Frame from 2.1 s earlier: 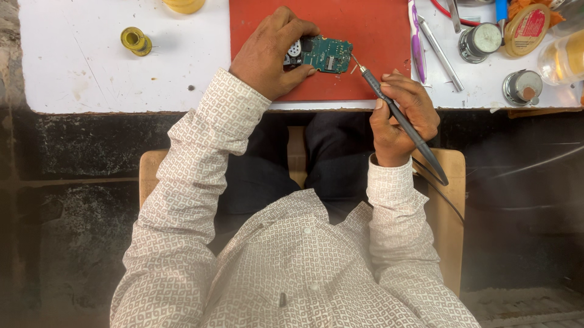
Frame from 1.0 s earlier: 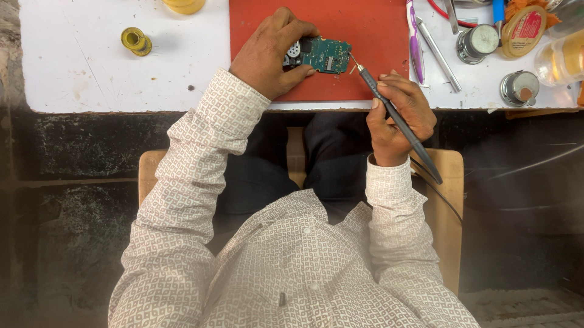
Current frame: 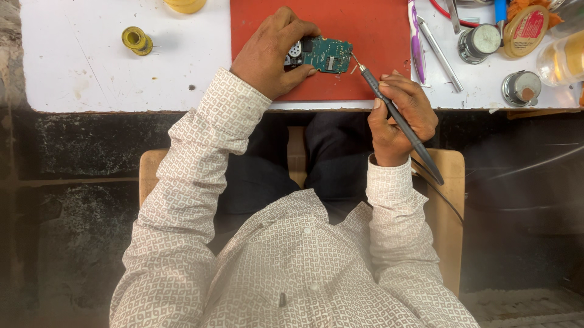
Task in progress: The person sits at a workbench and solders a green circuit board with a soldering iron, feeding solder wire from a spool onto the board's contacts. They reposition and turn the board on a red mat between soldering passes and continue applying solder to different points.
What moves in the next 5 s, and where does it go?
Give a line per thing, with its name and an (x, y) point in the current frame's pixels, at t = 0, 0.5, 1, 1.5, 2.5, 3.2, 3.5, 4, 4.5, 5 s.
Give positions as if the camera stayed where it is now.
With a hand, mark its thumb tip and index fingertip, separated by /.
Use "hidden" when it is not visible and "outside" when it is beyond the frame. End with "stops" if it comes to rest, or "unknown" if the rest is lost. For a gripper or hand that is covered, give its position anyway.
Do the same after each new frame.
dark gray soldering iron: (400, 119) (401, 119) (402, 119) (401, 119) (406, 115) (395, 132) (392, 133) (387, 132) stops
right hand: (376, 94)/(382, 84) (379, 93)/(382, 83) (378, 94)/(382, 83) (378, 95)/(382, 83) (391, 96)/(394, 87) (373, 107)/(379, 100) (371, 110)/(376, 103) (367, 107)/(371, 102) stops

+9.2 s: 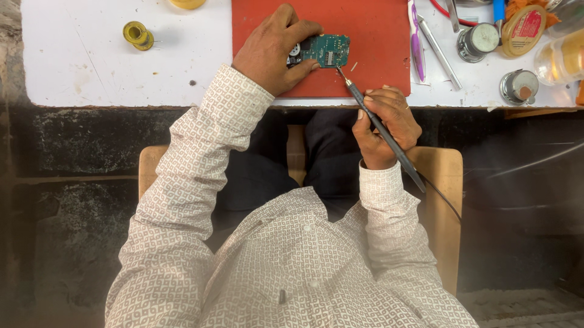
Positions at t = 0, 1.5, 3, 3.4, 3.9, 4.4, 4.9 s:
dark gray soldering iron: (381, 128) (389, 128) (403, 155) (372, 161) (366, 165) (375, 186) (448, 57)
purple and white toothbrush: (415, 36) (415, 36) (369, 112) (352, 114) (351, 120) (355, 130) (424, 21)
left hand: (315, 68)/(316, 30) (315, 67)/(315, 30) (316, 66)/(315, 32) (318, 66)/(316, 31) (317, 66)/(316, 32) (316, 67)/(317, 31) (304, 60)/(319, 26)
right hand: (362, 105)/(368, 101) (371, 107)/(375, 100) (374, 144)/(389, 143) (360, 147)/(363, 149) (358, 148)/(358, 153) (364, 166)/(367, 166) (435, 49)/(440, 51)

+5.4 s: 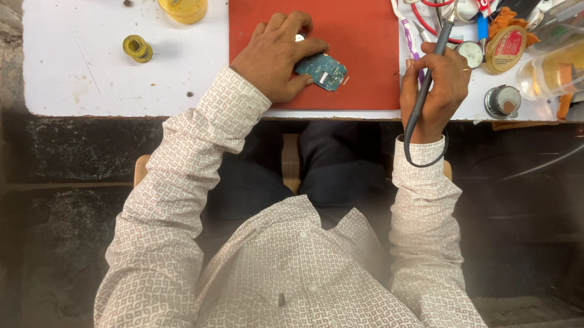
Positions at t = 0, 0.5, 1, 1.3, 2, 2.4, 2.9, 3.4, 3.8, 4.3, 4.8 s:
dark gray soldering iron: (431, 71) (442, 74) (450, 110) (394, 141) (368, 131) (372, 168) (350, 145) (342, 133) (342, 128) stops
tiny round metal component: hidden hidden (257, 81) (257, 81) (268, 86) (273, 88) (277, 92) stops
left hand: (307, 81)/(321, 48) (262, 82)/(258, 55) (221, 86)/(215, 73) (255, 83)/(248, 80) (268, 91)/(260, 88) (271, 94)/(267, 91) (274, 98)/(268, 97) (275, 99)/(268, 96) (274, 99)/(269, 101) (274, 99)/(269, 102) (275, 100)/(270, 94)
right hand: (410, 62)/(419, 65) (423, 68)/(429, 66) (449, 126)/(449, 107) (412, 142)/(390, 123) (361, 116)/(340, 106) (346, 142)/(340, 128) (317, 126)/(322, 112) (310, 112)/(315, 102) stops

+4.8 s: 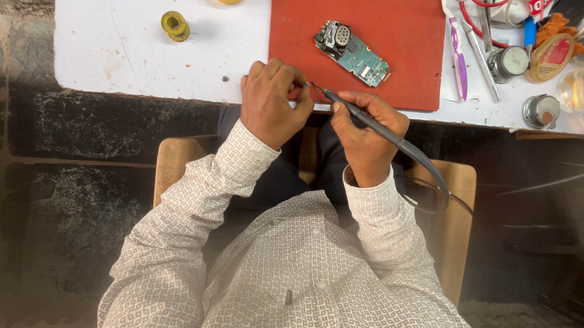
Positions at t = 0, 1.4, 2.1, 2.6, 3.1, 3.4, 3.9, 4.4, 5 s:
dark gray soldering iron: (373, 125) (372, 125) (373, 122) (373, 122) (369, 125) (362, 133) (362, 133) (423, 122) (464, 107)
left hand: (303, 92)/(299, 85) (302, 92)/(296, 85) (301, 89)/(295, 84) (301, 89)/(295, 85) (301, 89)/(296, 83) (301, 89)/(295, 86) (299, 91)/(294, 86) (297, 88)/(292, 84) (294, 85)/(291, 83)
right hand: (339, 104)/(343, 94) (337, 103)/(343, 94) (338, 103)/(343, 93) (338, 101)/(342, 91) (333, 102)/(338, 91) (329, 102)/(335, 93) (328, 104)/(334, 95) (381, 86)/(394, 78) (441, 80)/(435, 90)

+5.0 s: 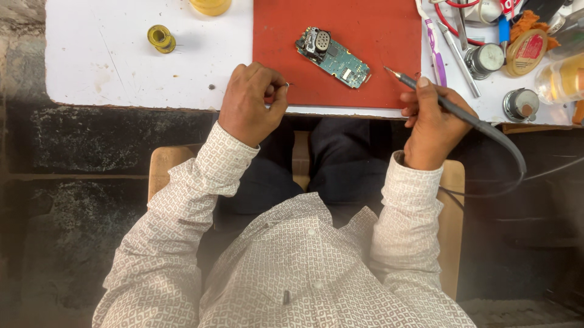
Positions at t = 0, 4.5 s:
dark gray soldering iron: (447, 104) (451, 160)
tiny round metal component: (287, 85) (218, 3)
left hand: (282, 90)/(278, 89) (218, 3)/outside
right hand: (424, 79)/(419, 89) (431, 139)/(438, 129)

